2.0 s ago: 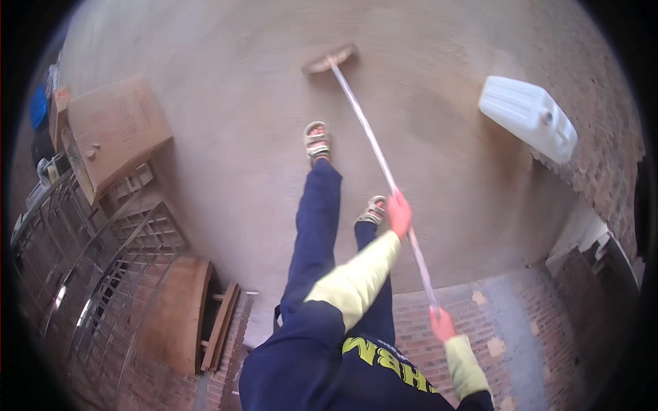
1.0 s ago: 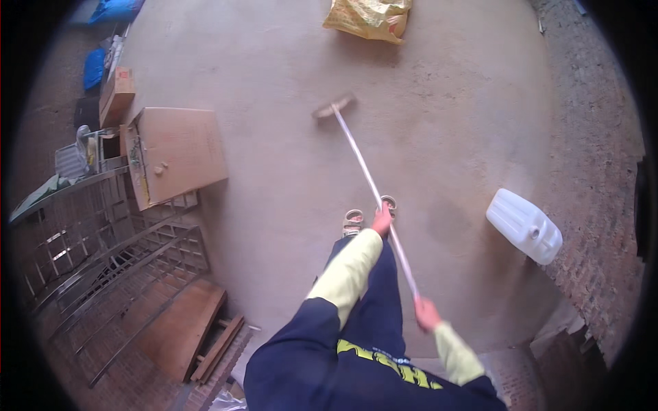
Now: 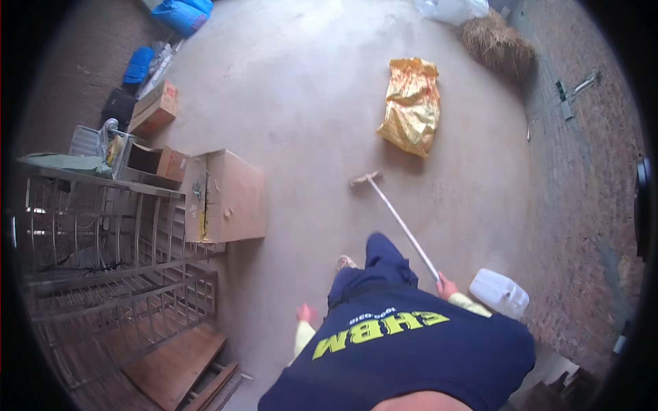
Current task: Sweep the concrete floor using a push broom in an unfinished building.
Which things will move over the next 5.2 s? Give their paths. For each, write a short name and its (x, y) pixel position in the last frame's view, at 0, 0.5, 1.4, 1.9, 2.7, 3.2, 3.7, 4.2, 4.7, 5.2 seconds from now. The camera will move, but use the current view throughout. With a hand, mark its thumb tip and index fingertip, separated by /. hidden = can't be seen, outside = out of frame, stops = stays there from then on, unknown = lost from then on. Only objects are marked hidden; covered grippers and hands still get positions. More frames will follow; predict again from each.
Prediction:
long-handled push broom: (401, 222) (358, 95) (341, 70) (351, 15) (349, 25) (360, 9) (355, 5) (357, 26) (370, 26) (373, 18)
left hand: (298, 300)/(302, 303) (247, 210)/(249, 215) (227, 101)/(230, 106) (228, 80)/(231, 86) (269, 19)/(270, 23) outside (356, 5)/(347, 11) (354, 32)/(350, 35) (368, 29)/(364, 29) (369, 27)/(364, 29)
right hand: (438, 284)/(441, 272) (369, 131)/(373, 128) (341, 103)/(349, 102) (351, 29)/(356, 30) (332, 32)/(341, 35) outside/(354, 0) outside (315, 5)/(307, 6) (332, 14)/(328, 16) (336, 7)/(330, 9)

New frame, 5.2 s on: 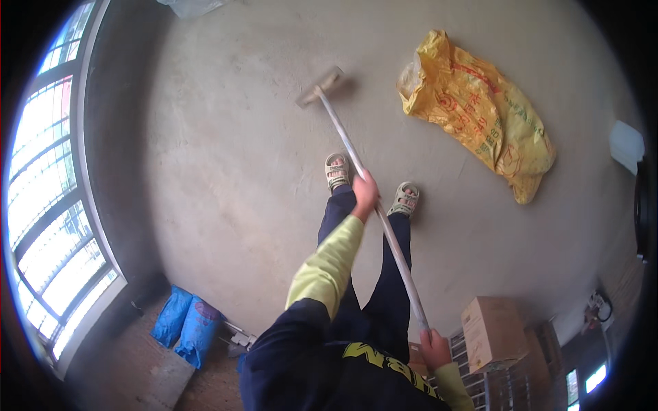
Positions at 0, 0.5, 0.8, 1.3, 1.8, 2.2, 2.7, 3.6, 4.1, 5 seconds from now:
long-handled push broom: (357, 164) (341, 136) (248, 89) (361, 100) (330, 42) (174, 77) (257, 35) (354, 69) (297, 52) (309, 41)
left hand: (367, 169)/(370, 181) (350, 145)/(354, 155) (267, 92)/(272, 101) (383, 114)/(388, 126) (346, 42)/(356, 50) (179, 77)/(183, 77) (259, 33)/(267, 31) (365, 60)/(383, 66) (279, 41)/(291, 37) (306, 35)/(320, 35)
right hand: (424, 332)/(427, 339) (428, 294)/(434, 307) (312, 208)/(319, 225) (481, 292)/(485, 300) (477, 120)/(503, 154) (190, 69)/(196, 74) (297, 20)/(310, 32) (549, 132)/(565, 148) (433, 26)/(461, 37) (469, 77)/(501, 105)

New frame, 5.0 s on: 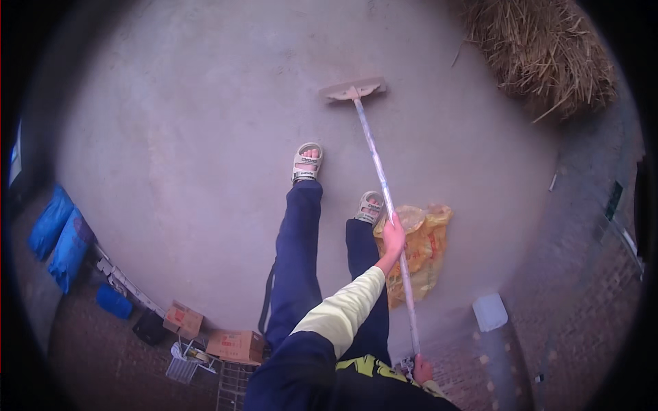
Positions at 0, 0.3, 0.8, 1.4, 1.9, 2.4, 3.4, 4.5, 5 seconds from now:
long-handled push broom: (385, 187) (375, 147) (366, 103) (334, 79) outside outside (78, 169) (46, 210) (103, 311)
left hand: (394, 208)/(400, 225) (365, 97)/(373, 121) (366, 104)/(369, 123) (346, 92)/(358, 117) outside outside (115, 126)/(131, 123) (99, 272)/(101, 262) (138, 339)/(139, 333)
right hand: (417, 356)/(415, 368) (400, 284)/(397, 293) (406, 290)/(402, 296) (407, 314)/(402, 328) outside/(261, 13) (392, 53)/(406, 100) unknown

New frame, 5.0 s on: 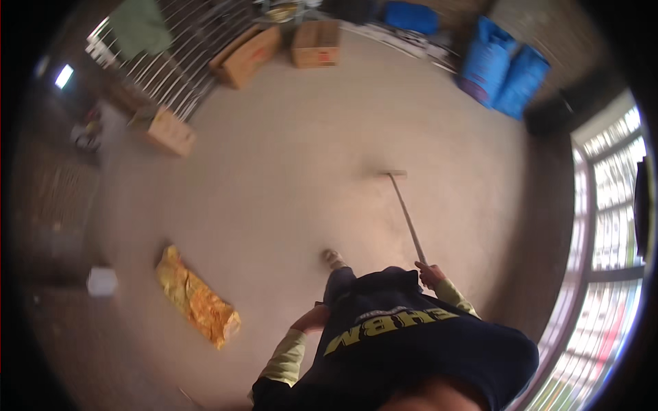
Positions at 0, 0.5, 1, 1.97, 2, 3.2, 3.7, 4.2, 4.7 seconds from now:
long-handled push broom: (406, 215) (292, 143) (189, 166) (132, 221) (131, 217) (89, 192) (81, 212) (72, 225) (70, 242)
left hand: (336, 321)/(337, 323) (296, 246)/(302, 247) (213, 164)/(219, 163) (145, 212)/(147, 216) (142, 210)/(144, 215) (94, 187)/(95, 191) (86, 203)/(87, 205) (76, 214)/(77, 216) (72, 225)/(74, 226)
right hand: (418, 266)/(421, 277) (337, 166)/(354, 168) (226, 160)/(226, 161) (133, 133)/(134, 133) (130, 132)/(132, 134) (101, 142)/(103, 144) (81, 164)/(83, 164) (73, 182)/(74, 182) (42, 203)/(38, 204)

